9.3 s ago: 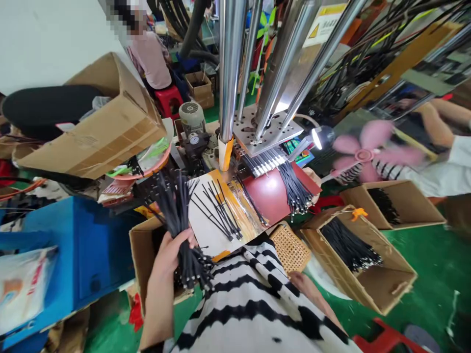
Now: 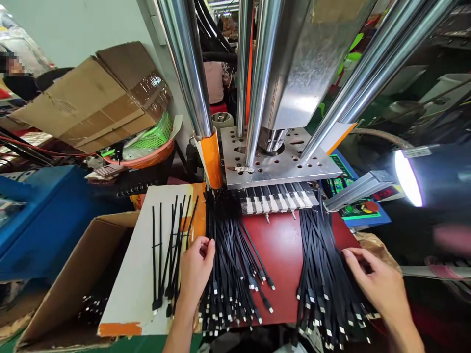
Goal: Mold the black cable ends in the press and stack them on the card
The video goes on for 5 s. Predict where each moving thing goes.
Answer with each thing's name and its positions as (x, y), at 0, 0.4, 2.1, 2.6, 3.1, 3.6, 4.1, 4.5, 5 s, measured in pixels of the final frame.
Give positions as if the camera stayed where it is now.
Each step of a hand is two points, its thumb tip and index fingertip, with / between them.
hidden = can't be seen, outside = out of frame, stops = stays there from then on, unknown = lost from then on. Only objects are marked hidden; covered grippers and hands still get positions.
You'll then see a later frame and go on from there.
right hand: (344, 253)/(344, 256) (342, 253)/(341, 255) (268, 162)/(262, 164) outside (318, 230)/(305, 218) unknown

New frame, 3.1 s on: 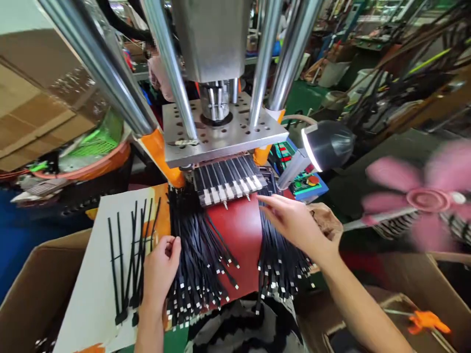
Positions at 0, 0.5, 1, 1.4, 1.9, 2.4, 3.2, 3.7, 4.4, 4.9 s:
short flat black cable: hidden hidden hidden hidden hidden (221, 234) (241, 251) (230, 256) (226, 259) (222, 197)
short flat black cable: hidden hidden hidden hidden hidden (294, 218) (244, 258) (238, 269) (232, 258) (228, 201)
left hand: (179, 238)/(177, 245) (177, 239)/(178, 247) (177, 239)/(177, 247) (178, 239)/(177, 247) (177, 237)/(174, 246) (231, 278)/(222, 290) (247, 293)/(246, 313) (228, 235)/(234, 245) (235, 237)/(231, 244) (203, 171)/(203, 173)

